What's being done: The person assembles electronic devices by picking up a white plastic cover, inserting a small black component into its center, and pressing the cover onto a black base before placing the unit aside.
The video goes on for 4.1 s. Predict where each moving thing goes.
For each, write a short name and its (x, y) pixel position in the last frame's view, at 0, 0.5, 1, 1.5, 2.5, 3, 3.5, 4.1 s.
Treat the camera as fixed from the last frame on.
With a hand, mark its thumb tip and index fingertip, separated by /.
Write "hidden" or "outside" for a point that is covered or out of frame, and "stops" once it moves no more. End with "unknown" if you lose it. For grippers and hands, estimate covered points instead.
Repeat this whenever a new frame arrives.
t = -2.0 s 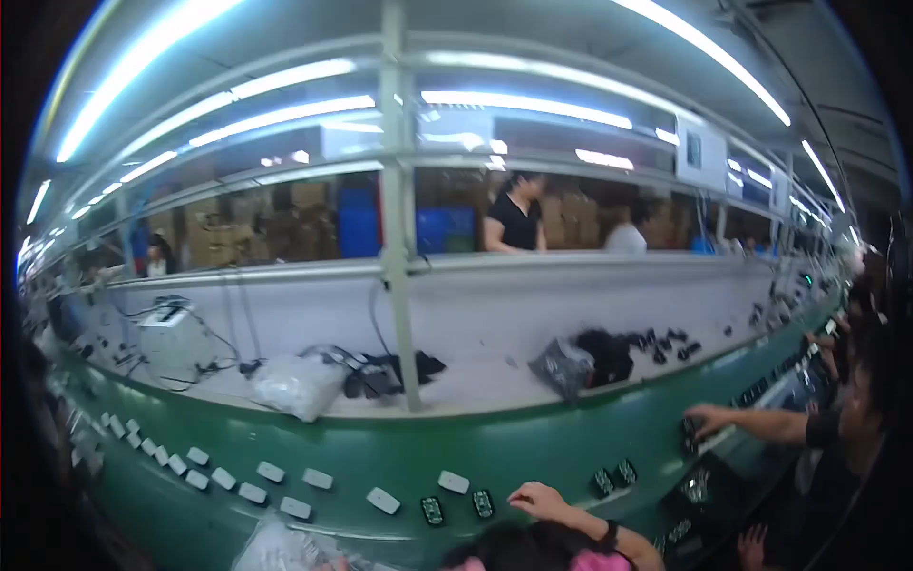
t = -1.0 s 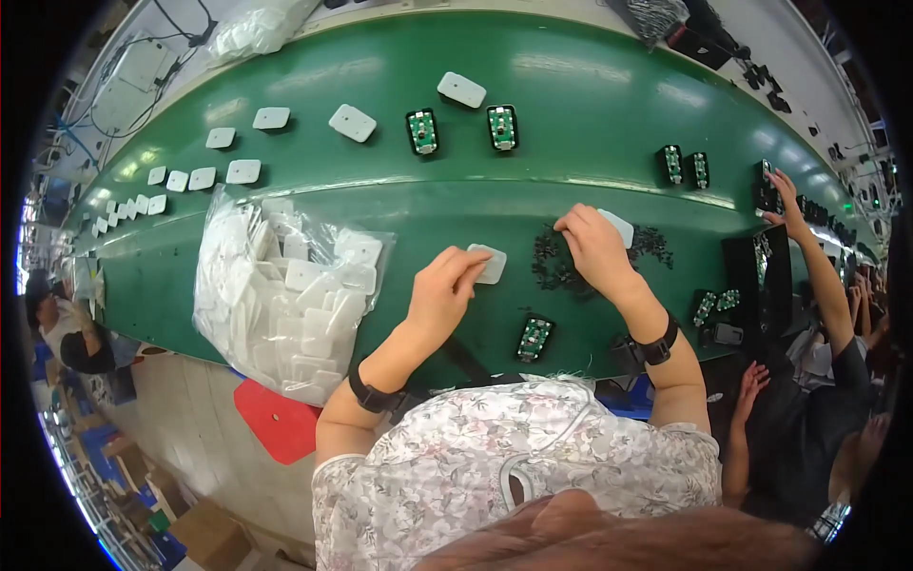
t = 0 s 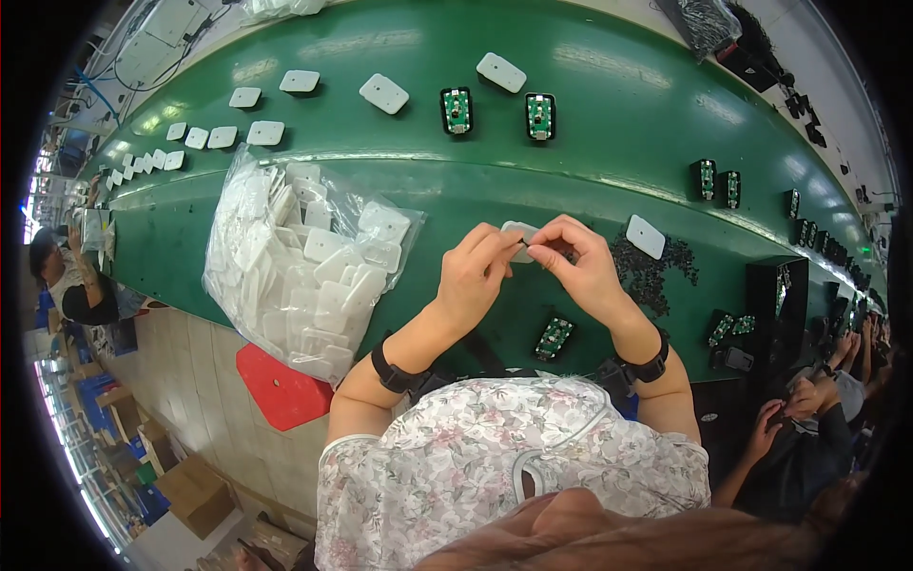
white plastic cover: (519, 240) (515, 230) (509, 231) (511, 245) (478, 231) hidden hidden (500, 228)
black base with circuit board: (456, 110) (456, 110) (456, 110) (456, 110) (527, 190) (486, 237) (485, 239) (493, 209)
small black component: (524, 243) (513, 242) (508, 241) (499, 237) (482, 230) hidden hidden hidden
left hand: (511, 244)/(521, 234) (508, 251)/(509, 234) (497, 244)/(503, 241) (497, 253)/(504, 252) (472, 260)/(465, 213) (449, 257)/(466, 217) (465, 269)/(473, 229) (481, 239)/(482, 224)
right hand: (533, 250)/(534, 245) (526, 245)/(532, 243) (515, 243)/(525, 239) (512, 254)/(528, 239) (535, 203)/(528, 168) (508, 247)/(491, 222) (508, 249)/(487, 225) (506, 229)/(504, 190)

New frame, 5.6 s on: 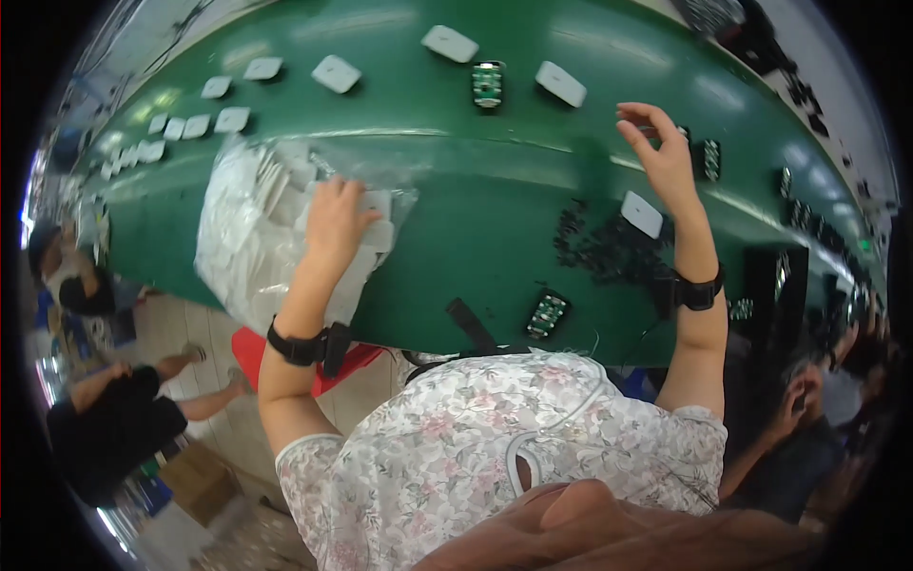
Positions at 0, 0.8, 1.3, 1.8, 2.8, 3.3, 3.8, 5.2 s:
white plastic cover: hidden (460, 242) (466, 230) (530, 238) (512, 233) (515, 231) (509, 212) (476, 220)
black base with circuit board: (488, 84) (488, 84) (488, 84) (488, 84) (488, 84) (488, 84) (488, 84) (444, 90)
small black component: hidden hidden (571, 220) (536, 212) (521, 219) (517, 213) (504, 220) hidden
left hand: (374, 213)/(370, 184) (454, 254)/(465, 214) (464, 230)/(459, 210) (531, 223)/(530, 209) (511, 224)/(518, 211) (506, 219)/(511, 205) (501, 225)/(504, 216) (467, 201)/(470, 184)
right hand: (623, 125)/(621, 109) (573, 224)/(579, 209) (579, 217)/(585, 212) (544, 204)/(545, 206) (530, 224)/(536, 216) (531, 218)/(538, 213) (518, 224)/(525, 222) (443, 86)/(463, 55)

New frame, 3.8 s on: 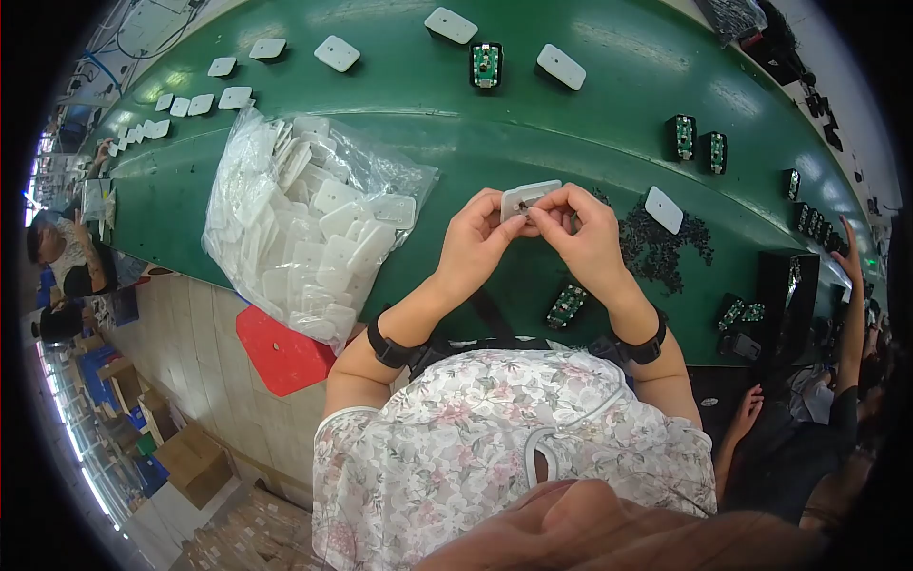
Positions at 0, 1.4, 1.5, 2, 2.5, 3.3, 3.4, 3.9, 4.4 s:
white plastic cover: (529, 200) (489, 201) (487, 201) (505, 195) (510, 196) (517, 198) (516, 194) (591, 104) (598, 80)
black base with circuit board: (485, 66) (469, 73) (462, 63) (538, 152) (498, 190) (504, 183) (501, 178) (589, 83) (589, 64)
left hand: (521, 213)/(524, 204) (484, 186)/(488, 169) (490, 197)/(481, 170) (492, 209)/(499, 165) (468, 219)/(496, 186) (500, 200)/(495, 182) (504, 200)/(499, 182) (339, 194)/(345, 172) (321, 217)/(334, 191)
right hand: (537, 212)/(544, 210) (461, 69)/(482, 39) (470, 78)/(484, 44) (563, 176)/(556, 143) (530, 213)/(512, 184) (540, 192)/(529, 155) (540, 189)/(531, 151) (616, 96)/(609, 72) (593, 67)/(587, 59)

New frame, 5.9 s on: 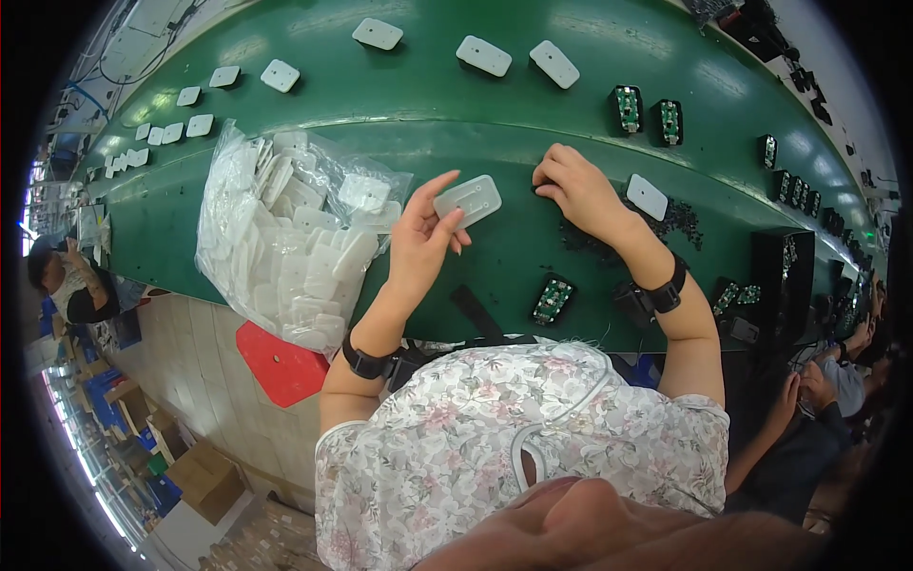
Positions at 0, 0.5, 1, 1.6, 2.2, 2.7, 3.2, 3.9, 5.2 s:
white plastic cover: (468, 201) (513, 208) (509, 190) (510, 186) (508, 208) (475, 191) (482, 203) (492, 177) hidden
black base with circuit board: (626, 110) (626, 110) (626, 110) (626, 110) (626, 110) (626, 110) (626, 110) (581, 106) (519, 185)
small black component: (535, 187) (516, 206) (508, 196) (505, 202) (481, 193) (466, 187) (478, 197) (491, 171) hidden
left hand: (459, 208)/(462, 184) (501, 209)/(517, 197) (502, 200)/(506, 194) (502, 204)/(506, 198) (493, 216)/(498, 212) (445, 174)/(448, 169) (460, 182)/(464, 178) (491, 208)/(480, 162) (478, 206)/(508, 171)
right hand: (543, 185)/(544, 175) (524, 207)/(522, 193) (523, 198)/(524, 190) (520, 202)/(527, 198) (510, 214)/(527, 198) (645, 209)/(744, 122) (736, 217)/(744, 170) (573, 98)/(580, 74) (544, 195)/(519, 168)

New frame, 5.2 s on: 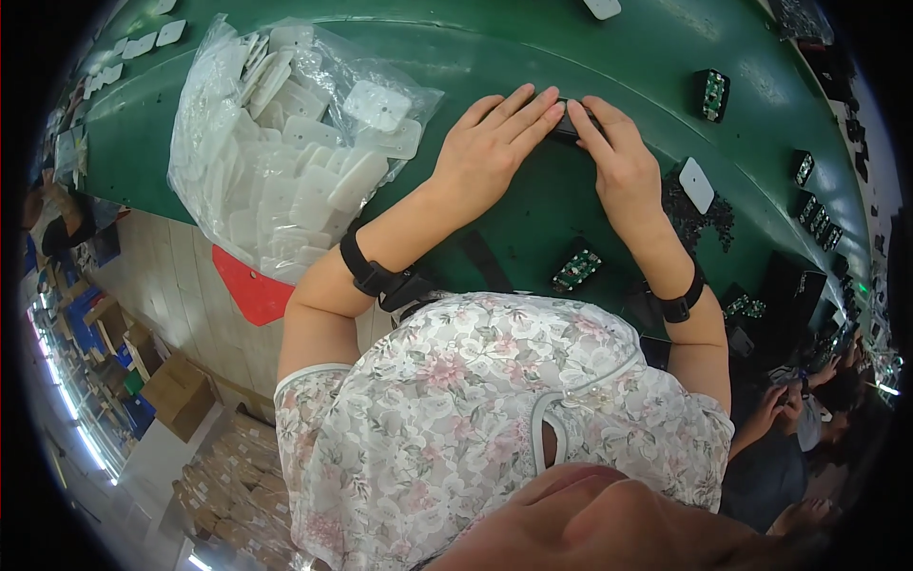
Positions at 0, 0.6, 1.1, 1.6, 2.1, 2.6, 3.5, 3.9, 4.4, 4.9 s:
white plastic cover: hidden hidden (586, 116) (569, 111) (574, 113) (628, 47) (630, 25) stops
white plastic cover: hidden hidden hidden hidden hidden hidden (397, 76) (568, 125) (574, 162) (594, 130)
black base with circuit board: (566, 121) (580, 96) (575, 82) (567, 78) (559, 75) (629, 29) hidden hidden hidden hidden
small black component: hidden hidden hidden hidden hidden hidden hidden (637, 125) (581, 141) (584, 141)
left hand: (515, 133)/(560, 103) (545, 114)/(560, 73) (561, 117)/(554, 101) (551, 115)/(551, 110) (554, 118)/(547, 103) (366, 120)/(351, 100) (379, 95)/(380, 70) (558, 115)/(564, 98) (571, 143)/(582, 133) (569, 141)/(576, 128)
right hand: (591, 140)/(573, 103) (589, 101)/(582, 61) (599, 103)/(601, 67) (590, 96)/(587, 65) (584, 101)/(589, 63) (622, 37)/(616, 18) (630, 143)/(639, 129) (648, 132)/(651, 120) (595, 142)/(602, 134) (600, 152)/(608, 151)

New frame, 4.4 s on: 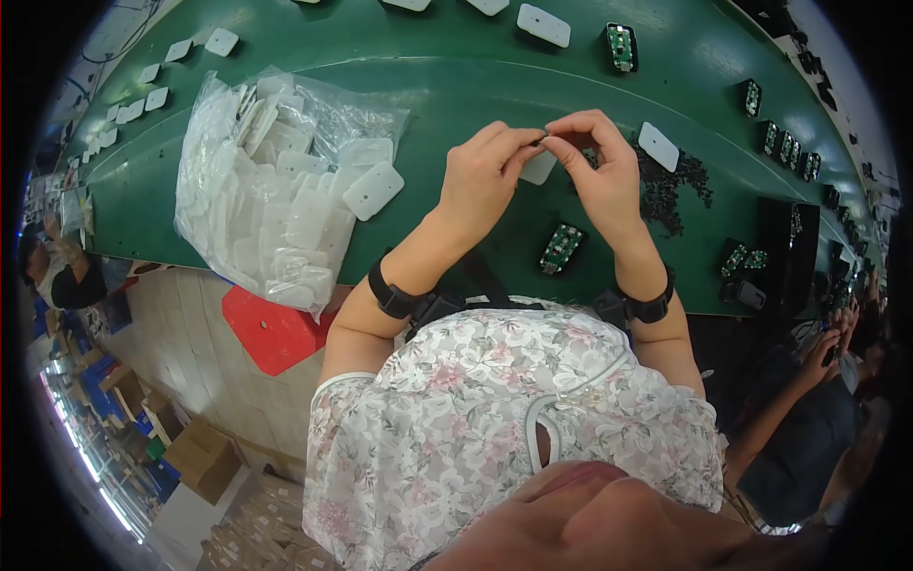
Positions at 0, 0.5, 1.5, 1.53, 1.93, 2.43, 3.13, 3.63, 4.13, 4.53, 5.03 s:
white plastic cover: (536, 163) (549, 130) (549, 146) (548, 146) (493, 146) (515, 126) hidden hidden (544, 114) (620, 55) (611, 36)
white plastic cover: (372, 190) (372, 190) (372, 190) (372, 190) (372, 190) (372, 190) (372, 190) (372, 190) (372, 190) (372, 190) (389, 175)
black base with circuit board: (621, 49) (621, 49) (621, 49) (621, 49) (613, 43) (642, 91) (509, 123) (534, 107) (516, 95) (606, 31) (624, 27)
small black component: (538, 141) (542, 142) (536, 147) (535, 144) (491, 138) (518, 125) hidden hidden hidden hidden hidden
left hand: (531, 146)/(537, 134) (528, 145)/(534, 133) (529, 151)/(532, 146) (520, 144)/(526, 138) (486, 116)/(492, 104) (494, 148)/(507, 103) (470, 144)/(509, 111) (508, 134)/(516, 92) (528, 131)/(522, 120) (434, 185)/(443, 160) (354, 208)/(370, 170)
right hand: (550, 139)/(555, 131) (559, 148)/(566, 146) (548, 156)/(568, 149) (546, 156)/(564, 146) (591, 30)/(615, 10) (640, 97)/(642, 72) (535, 141)/(523, 113) (547, 107)/(536, 78) (549, 116)/(539, 83) (620, 43)/(614, 18) (606, 26)/(602, 19)

